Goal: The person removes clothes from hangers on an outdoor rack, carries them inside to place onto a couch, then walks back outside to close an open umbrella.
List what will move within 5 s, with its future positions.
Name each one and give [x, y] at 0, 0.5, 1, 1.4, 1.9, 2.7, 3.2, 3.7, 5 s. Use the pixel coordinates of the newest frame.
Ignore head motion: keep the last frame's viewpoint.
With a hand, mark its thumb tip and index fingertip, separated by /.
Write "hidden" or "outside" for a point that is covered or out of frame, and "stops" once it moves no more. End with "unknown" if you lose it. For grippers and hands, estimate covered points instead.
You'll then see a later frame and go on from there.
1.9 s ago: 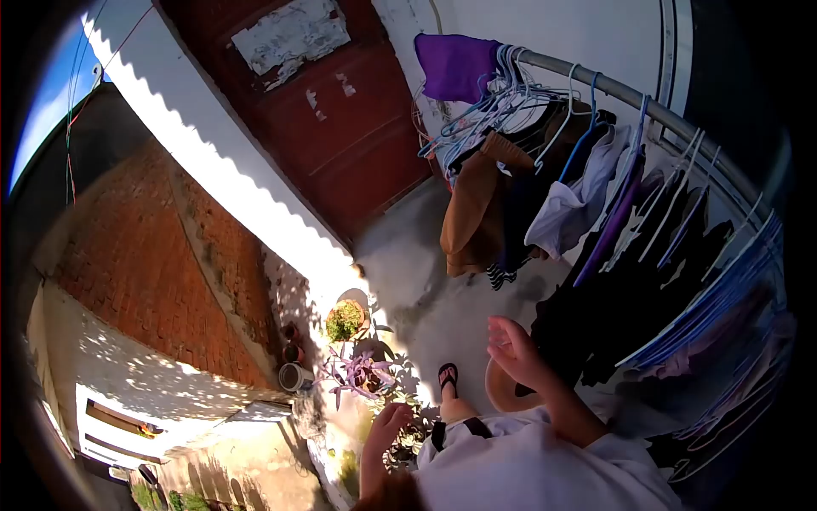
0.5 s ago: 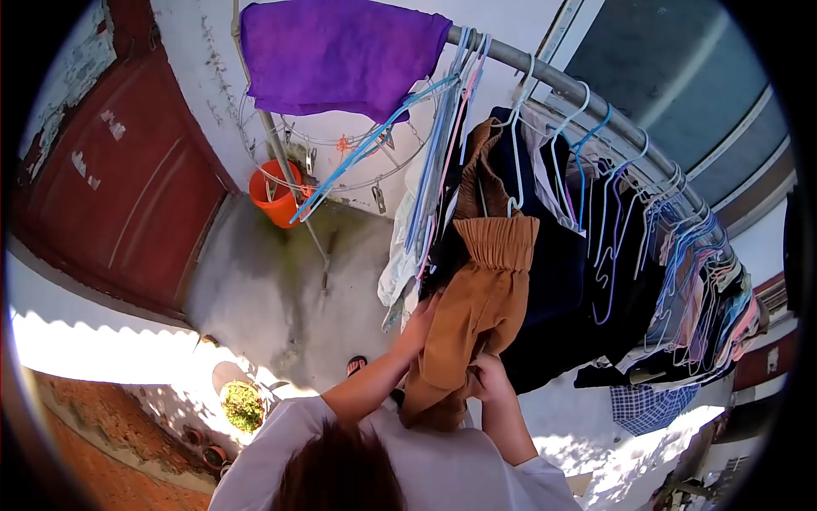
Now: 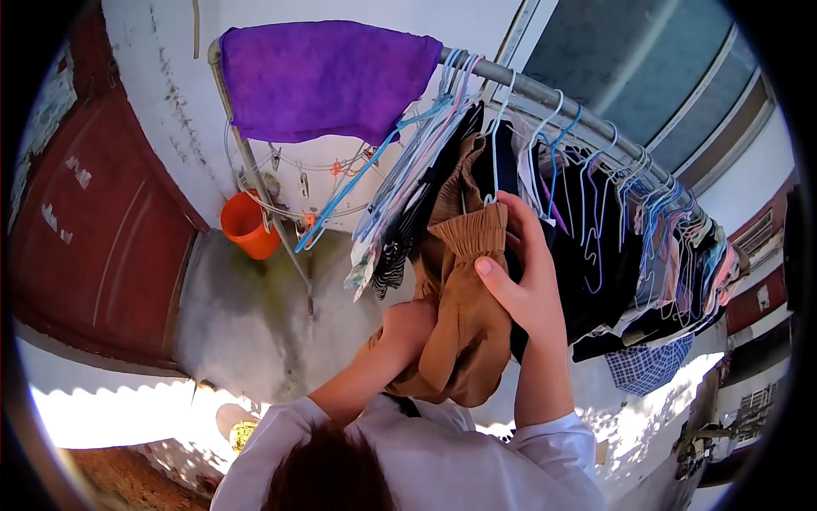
brown shorts: [462, 307] [467, 296] [488, 291] [480, 333] [496, 361] [456, 373] [410, 363] [393, 365] [384, 373]
black and white striped garment: [406, 236] [406, 236] [406, 236] [406, 236] [406, 236] [406, 236] [414, 242] [446, 235] [452, 241]
left hand: [435, 313]/[426, 312] [454, 233]/[454, 218] [503, 208]/[489, 211] [509, 198]/[511, 177] [464, 344]/[471, 312] [435, 363]/[426, 355] [394, 348]/[390, 330] [400, 345]/[404, 331] [382, 349]/[386, 342]
right hand: [477, 265]/[505, 197] [490, 269]/[504, 258] [471, 322]/[483, 314] [476, 310]/[486, 296] [476, 327]/[478, 316] [454, 227]/[472, 193] [428, 210]/[450, 207] [466, 227]/[482, 244] [508, 290]/[526, 288]

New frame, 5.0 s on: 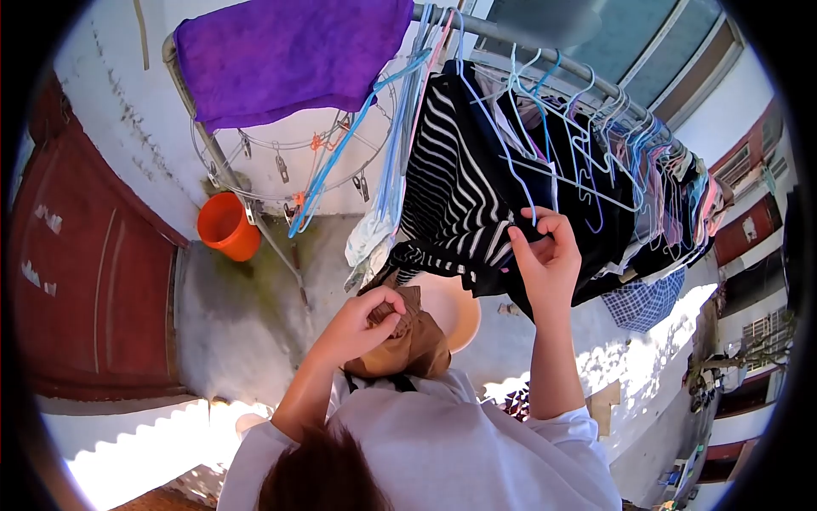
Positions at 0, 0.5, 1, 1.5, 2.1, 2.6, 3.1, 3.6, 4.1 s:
brown shorts: [408, 342] [414, 359] [401, 357] [394, 349] [434, 357] [479, 368] [495, 358] [499, 339] [505, 340]
black and white striped garment: [453, 192] [429, 216] [416, 208] [433, 290] [455, 268] [484, 310] [502, 314] [502, 297] [500, 295]
small black garment: [520, 121] [520, 121] [520, 121] [520, 121] [520, 121] [520, 121] [529, 212] [515, 252] [523, 308]
left hand: [396, 320]/[398, 311] [411, 351]/[412, 343] [382, 351]/[383, 345] [389, 326]/[386, 304] [452, 332]/[452, 316] [490, 341]/[478, 341] [484, 320]/[475, 323] [481, 304]/[478, 311] [499, 297]/[497, 301]
right hand: [516, 235]/[534, 229] [483, 248]/[489, 241] [448, 219]/[446, 210] [443, 247]/[441, 243] [468, 333]/[467, 319] [529, 299]/[534, 287] [564, 235]/[568, 246] [540, 292]/[543, 297] [563, 303]/[564, 310]

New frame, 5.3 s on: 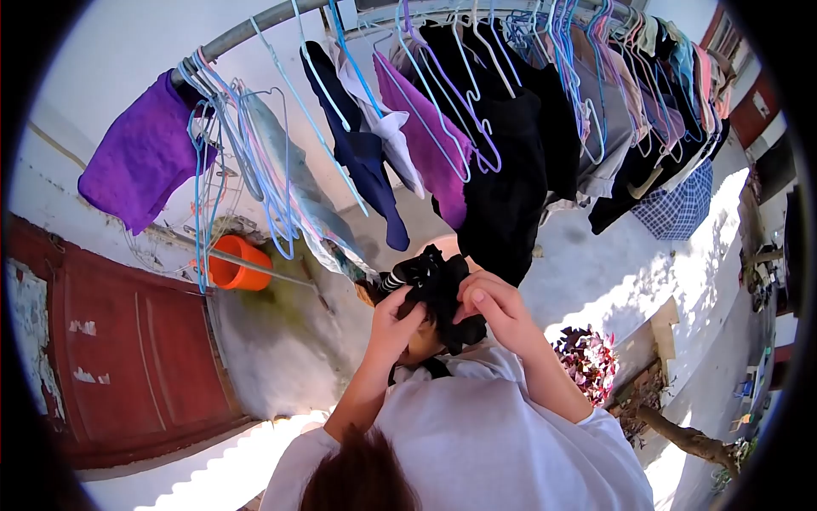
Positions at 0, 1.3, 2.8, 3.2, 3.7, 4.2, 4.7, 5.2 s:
brown shorts: [421, 342] [377, 332] [343, 358] [334, 366] [357, 365] [353, 375] [368, 373] [363, 371]
black and white striped garment: [393, 278] [377, 282] [294, 320] [292, 320] [319, 314] [301, 328] [315, 322] [312, 321]
small black garment: [444, 296] [433, 327] [363, 320] [365, 333] [387, 337] [380, 336] [391, 337] [388, 338]
navy underwear: [361, 156] [361, 156] [382, 183] [402, 270] [398, 280] [378, 290] [396, 289] [411, 302]
pale lavender underwear: [389, 138] [389, 138] [389, 138] [389, 138] [383, 136] [391, 144] [425, 173] [419, 262]
left hand: [424, 303]/[427, 292] [445, 347]/[413, 256] [359, 322]/[346, 302] [371, 333]/[342, 272] [380, 326]/[378, 302] [369, 327]/[329, 272] [382, 333]/[364, 296] [381, 327]/[373, 293]
right hand: [465, 310]/[458, 299] [435, 336]/[417, 302] [408, 240]/[424, 209] [389, 281]/[381, 253] [406, 219]/[408, 182] [419, 198]/[439, 209] [427, 245]/[439, 253] [438, 267]/[442, 271]

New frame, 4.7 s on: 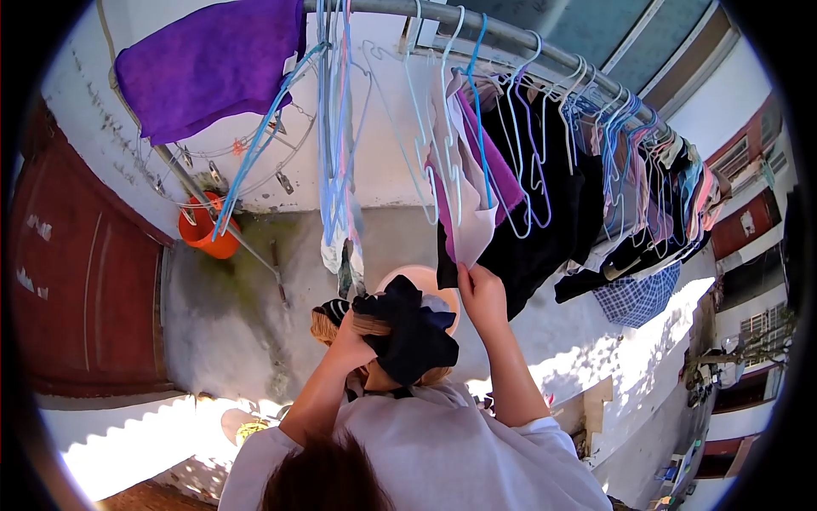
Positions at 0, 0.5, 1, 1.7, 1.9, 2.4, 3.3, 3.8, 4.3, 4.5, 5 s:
brown shorts: [377, 373] [380, 370] [370, 320] [423, 331] [422, 327] [406, 325] [400, 326] [405, 337] [387, 339] stops
black and white striped garment: [333, 310] [338, 308] [383, 302] [421, 309] [422, 305] [405, 304] [395, 304] [398, 308] [382, 313] stops
small black garment: [411, 342] [415, 342] [435, 355] [468, 354] [467, 350] [452, 350] [444, 349] [446, 364] [430, 373] stops
navy underwear: [408, 300] [426, 315] [457, 326] [497, 338] [496, 334] [481, 333] [476, 332] [480, 348] [467, 356] stops
pale lavender underwear: [466, 204] [434, 281] [449, 287] [468, 306] [466, 304] [455, 302] [451, 303] [457, 314] [447, 321] stops
black shorts: [536, 236] [536, 236] [536, 236] [540, 234] [537, 230] [521, 227] [536, 221] [541, 239] [516, 236] [510, 240] [504, 242]
left hand: [401, 337]/[393, 297] [409, 330]/[410, 297] [439, 349]/[445, 322] [468, 348]/[463, 290] [465, 345]/[458, 285] [436, 331]/[433, 305] [425, 331]/[435, 310] [435, 352]/[444, 315] [412, 357]/[424, 318] [401, 354]/[417, 317] [405, 354]/[420, 312]
right hand: [461, 268]/[466, 277] [462, 289]/[463, 294] [477, 318]/[481, 318] [549, 248]/[554, 263] [543, 255]/[548, 265] [521, 265]/[522, 268] [522, 262]/[532, 277] [564, 180]/[557, 216] [531, 183]/[509, 206] [522, 188]/[492, 215] [512, 201]/[512, 206]

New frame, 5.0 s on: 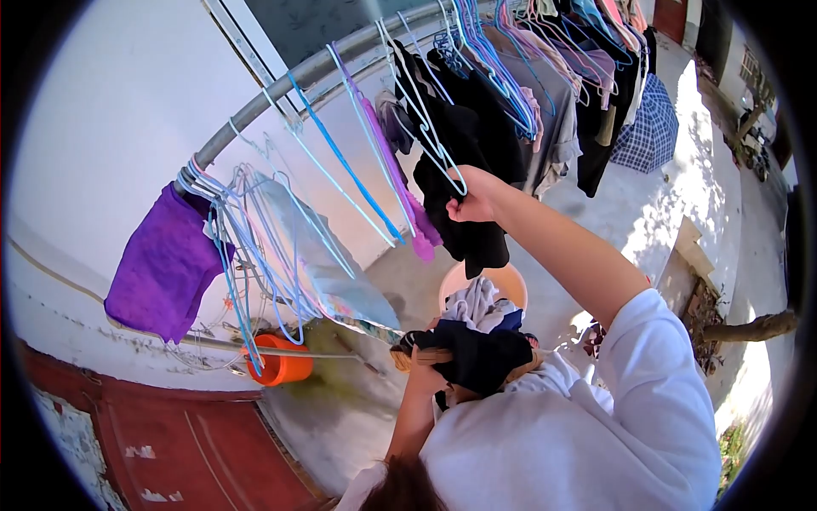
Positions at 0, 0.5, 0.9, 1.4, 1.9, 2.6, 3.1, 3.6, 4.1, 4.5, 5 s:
brown shorts: [428, 358] [429, 348] [422, 350] [422, 324] [446, 315] [426, 358] [407, 369] [407, 365] [413, 358] [411, 367] [405, 389]
black and white striped garment: [410, 342] [412, 333] [411, 334] [429, 305] [459, 297] [428, 340] [409, 351] [410, 347] [425, 337] [418, 349] [406, 374]
small black garment: [483, 360] [483, 349] [478, 347] [508, 326] [540, 331] [516, 337] [497, 348] [498, 344] [514, 350] [505, 352] [491, 365]
navy underwear: [508, 323] [508, 312] [502, 308] hidden hidden hidden hidden hidden hidden hidden hidden
pale lavender underwear: [476, 305] [476, 295] [468, 296] [486, 287] [530, 305] [493, 310] [471, 321] [473, 316] [509, 327] [493, 326] hidden
black shorts: [466, 211] [474, 192] [499, 248] [545, 283] [543, 265] [519, 281] [497, 292] [511, 291] [427, 307] [536, 307] [514, 304]
black underwear: [428, 115] [428, 115] [428, 115] [428, 115] [428, 115] [428, 115] [462, 198] [494, 215] [497, 295] [484, 289] [463, 303]
left hand: [456, 360]/[446, 318] [454, 346]/[449, 314] [462, 342]/[448, 322] [511, 316]/[497, 282] [540, 334]/[524, 269] [503, 332]/[485, 309] [487, 346]/[465, 320] [485, 341]/[468, 317] [514, 347]/[501, 298] [498, 356]/[479, 318] [481, 374]/[458, 345]
right hand: [440, 175]/[445, 179] [467, 206]/[453, 183] [490, 195]/[490, 213] [498, 275]/[514, 274] [519, 286]/[535, 286] [496, 100]/[483, 74] [474, 162]/[464, 151] [526, 191]/[521, 173] [495, 303]/[478, 288] [484, 241]/[476, 241] [428, 157]/[431, 138]

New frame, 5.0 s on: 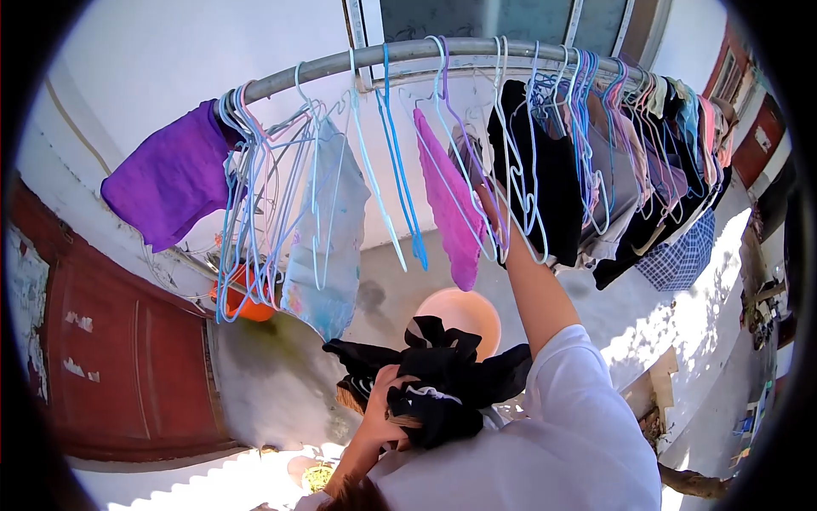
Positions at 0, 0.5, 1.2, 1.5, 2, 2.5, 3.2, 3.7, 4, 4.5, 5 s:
brown shorts: [350, 400] [348, 393] [407, 374] [421, 370] [398, 383] [379, 388] [374, 388] [368, 390] stops
black and white striped garment: [357, 387] [357, 380] [424, 364] [440, 361] [417, 375] [400, 377] [395, 380] [389, 382] [388, 380] stops
small black garment: [437, 416] [438, 411] [488, 416] [499, 418] [486, 417] [470, 416] [465, 421] [460, 422] stops
black shorts: [485, 373] [488, 376] [459, 349] [456, 337] [541, 398] [525, 396] [521, 399] [515, 401] [513, 399] stops
black underwear: [440, 347] [438, 347] [488, 370] hidden hidden hidden hidden hidden hidden hidden hidden
grey underwear: [468, 156] [490, 226] [565, 331] [542, 330] [519, 349] [483, 347] [479, 353] [469, 356] [466, 354] [457, 350] [461, 347]
black trousers: [543, 179] [543, 179] [543, 179] [543, 179] [543, 179] [538, 197] [539, 234] [546, 239] [560, 248] [571, 237] [537, 245]
left hand: [424, 420]/[417, 384] [413, 411]/[418, 373] [493, 406]/[464, 314] [497, 416]/[502, 331] [494, 413]/[497, 367] [476, 409]/[478, 369] [468, 414]/[470, 357] [461, 413]/[463, 371] [459, 412]/[460, 360] [459, 412]/[456, 354] [460, 407]/[460, 366]
right hand: [476, 189]/[488, 171] [483, 277]/[483, 286] [508, 356]/[516, 369] [505, 367]/[505, 374] [575, 151]/[571, 140] [566, 156]/[569, 148] [562, 147]/[574, 158] [577, 124]/[576, 156] [592, 157]/[618, 170] [594, 201]/[603, 182] [586, 250]/[580, 219]

